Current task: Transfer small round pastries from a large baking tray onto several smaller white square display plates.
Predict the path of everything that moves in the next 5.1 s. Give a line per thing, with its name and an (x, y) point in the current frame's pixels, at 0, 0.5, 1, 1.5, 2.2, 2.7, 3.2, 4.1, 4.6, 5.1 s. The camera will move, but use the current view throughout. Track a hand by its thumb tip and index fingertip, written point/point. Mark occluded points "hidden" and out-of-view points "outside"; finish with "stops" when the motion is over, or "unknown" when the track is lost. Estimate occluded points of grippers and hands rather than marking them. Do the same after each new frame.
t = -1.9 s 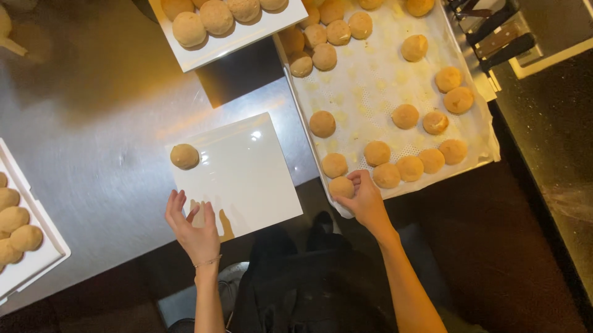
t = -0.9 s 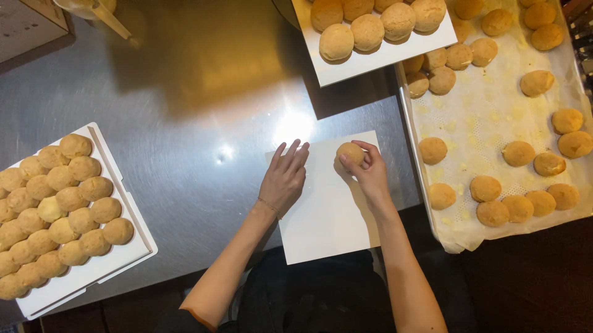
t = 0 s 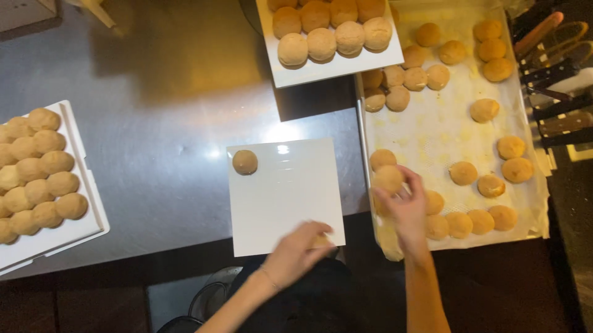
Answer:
round golden pastry: (388, 179) (270, 160) stops
round golden pastry: (458, 225) (458, 225) (458, 225) (458, 225) (458, 225) (467, 221) (423, 196) (307, 155) (312, 149) (324, 156)
left hand: (327, 247)/(325, 231) (258, 176)/(238, 140) (256, 178)/(234, 143) (278, 189)/(275, 158) (448, 220)/(448, 210) (408, 204)/(405, 192) (281, 181)/(269, 161) (274, 174)/(268, 140) (305, 169)/(298, 138) (413, 187)/(415, 170)
right hand: (376, 192)/(393, 169) (264, 177)/(270, 146) (263, 176)/(275, 153) (302, 193)/(313, 169) (464, 227)/(473, 202) (472, 226)/(474, 218) (407, 202)/(424, 184) (300, 169)/(307, 141) (309, 165)/(313, 135) (489, 232)/(500, 206)

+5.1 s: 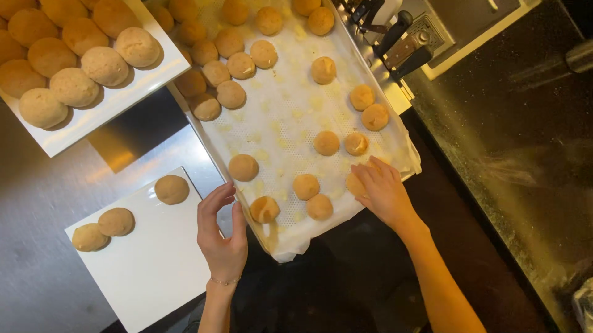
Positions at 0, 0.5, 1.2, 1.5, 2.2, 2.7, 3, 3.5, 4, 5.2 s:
round golden pastry: (171, 190) (171, 190) (167, 194) (164, 196) (156, 192) stops
round golden pastry: (358, 183) (368, 189) (141, 209) (145, 210) (129, 208) stops
round golden pastry: (263, 54) (263, 54) (263, 54) (263, 54) (263, 54) (261, 47) (263, 49) (259, 88) (75, 286) (93, 265)
round golden pastry: (269, 20) (269, 20) (269, 20) (269, 20) (269, 20) (269, 20) (269, 20) (264, 22) (249, 48) (124, 248)
left hand: (236, 204)/(226, 188) (140, 262)/(118, 254) (118, 232)/(96, 207) (148, 226)/(131, 199) (155, 222)/(130, 186) (277, 44)/(249, 32) (275, 53)/(253, 40) (257, 83)/(257, 80) (96, 282)/(44, 282) (108, 279)/(72, 267)
right hand: (357, 194)/(355, 166) (362, 203)/(364, 176) (140, 230)/(125, 196) (167, 214)/(155, 183) (177, 216)/(165, 174) (327, 35)/(333, 8) (301, 16)/outside (266, 37)/(252, 4) (232, 72)/(241, 38) (131, 269)/(138, 236)

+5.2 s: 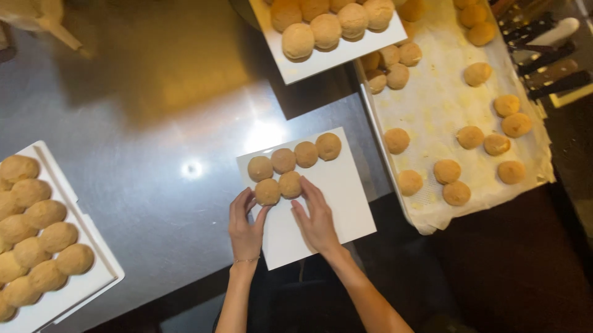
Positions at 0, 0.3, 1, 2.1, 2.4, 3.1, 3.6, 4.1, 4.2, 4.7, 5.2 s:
round golden pastry: (375, 81) (375, 81) (375, 81) (316, 177) (326, 173) stops
round golden pastry: (394, 27) (394, 27) (394, 27) (394, 27) (394, 27) (394, 27) (405, 29) (418, 31) (409, 86) (350, 161) (352, 163)
left hand: (269, 207)/(250, 189) (268, 207)/(248, 188) (278, 227)/(257, 219) (298, 199)/(256, 172) (297, 200)/(254, 173) (269, 191)/(243, 176) (280, 214)/(252, 213) (289, 201)/(272, 191) (306, 184)/(300, 171) (346, 135)/(339, 124) (276, 171)/(251, 151)
right hand: (294, 203)/(302, 178) (328, 198)/(331, 175) (386, 101)/(394, 80) (311, 188)/(321, 162) (319, 189)/(329, 166) (448, 65)/(450, 53) (377, 36)/(380, 14) (395, 46)/(418, 24) (389, 94)/(410, 76) (341, 168)/(359, 147) (349, 179)/(355, 152)

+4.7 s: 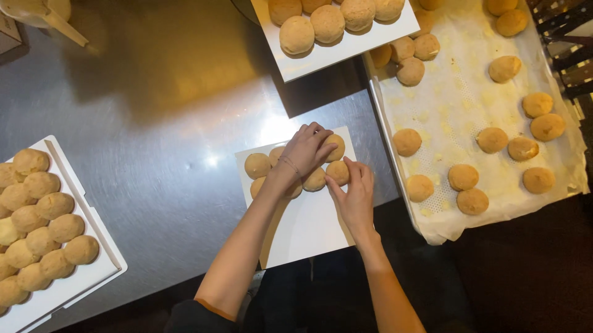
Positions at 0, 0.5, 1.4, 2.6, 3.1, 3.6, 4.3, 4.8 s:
round golden pastry: (337, 172) (338, 174) (349, 167) stops
round golden pastry: (380, 56) (380, 56) (380, 56) (380, 62) (392, 69) (279, 246) (279, 219) (278, 216)
round golden pastry: (362, 28) (362, 28) (362, 28) (362, 28) (370, 24) (404, 7) (307, 212) (304, 210)
left hand: (335, 145)/(330, 132) (258, 182)/(236, 160) (255, 184)/(241, 163) (391, 75)/(368, 70) (403, 75)/(378, 61) (283, 249)/(265, 235) (282, 233)/(264, 211) (280, 231)/(263, 210)
right hand: (329, 178)/(347, 158) (337, 189)/(343, 164) (354, 148)/(361, 129) (429, 73)/(453, 46) (387, 17)/outside (398, 12)/outside (299, 227)/(313, 203) (302, 227)/(311, 201)

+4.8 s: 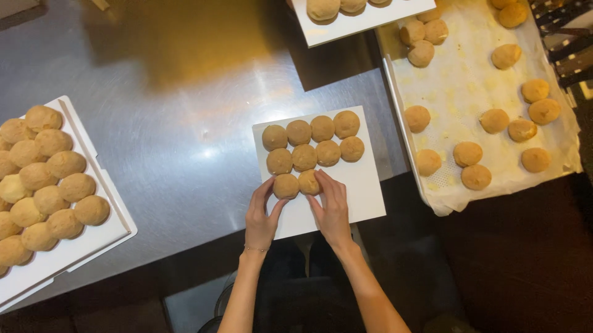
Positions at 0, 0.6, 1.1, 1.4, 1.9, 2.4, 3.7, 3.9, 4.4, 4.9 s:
round golden pastry: (494, 120) (494, 120) (494, 120) (492, 134) (347, 161) (337, 163) (332, 166) stops
round golden pastry: (535, 159) (535, 159) (535, 159) (535, 159) (535, 159) (535, 159) (548, 168) (543, 169) (520, 171) (352, 159)
left hand: (287, 201)/(272, 179) (291, 208)/(257, 177) (282, 203)/(243, 194) (297, 207)/(248, 199) (304, 192)/(269, 176) (322, 186)/(312, 164) (401, 174)/(393, 151) (413, 175)/(405, 154) (350, 198)/(336, 181) (341, 175)/(332, 154)
right hand: (308, 197)/(318, 171) (378, 193)/(385, 172) (503, 139)/(516, 111) (485, 145)/(493, 120) (342, 171)/(353, 147) (337, 178)/(348, 151) (549, 172)/(561, 152) (535, 179)/(549, 157) (508, 168)/(530, 156) (355, 148)/(374, 144)

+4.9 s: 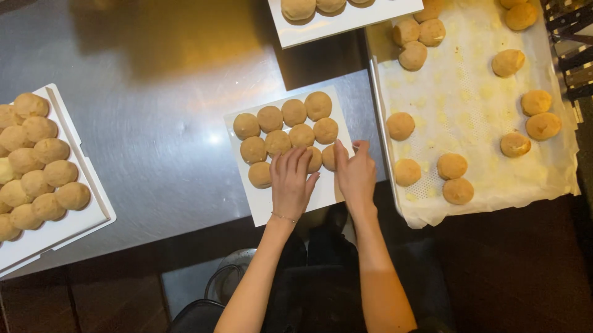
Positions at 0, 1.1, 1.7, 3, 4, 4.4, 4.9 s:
round golden pastry: (406, 172) (406, 172) (411, 180) (272, 203) stops
round golden pastry: (458, 191) (458, 191) (458, 191) (314, 191) (298, 199) stops
left hand: (316, 173)/(308, 152) (335, 188)/(327, 170) (408, 186)/(419, 175) (288, 207)/(256, 189) (283, 211)/(249, 186) (270, 194)/(243, 171) (345, 129)/(341, 112)
right hand: (334, 147)/(355, 144) (361, 184)/(367, 164) (486, 186)/(493, 169) (314, 206)/(316, 174) (299, 217)/(311, 187) (334, 193)/(344, 173) (500, 69)/(508, 58)

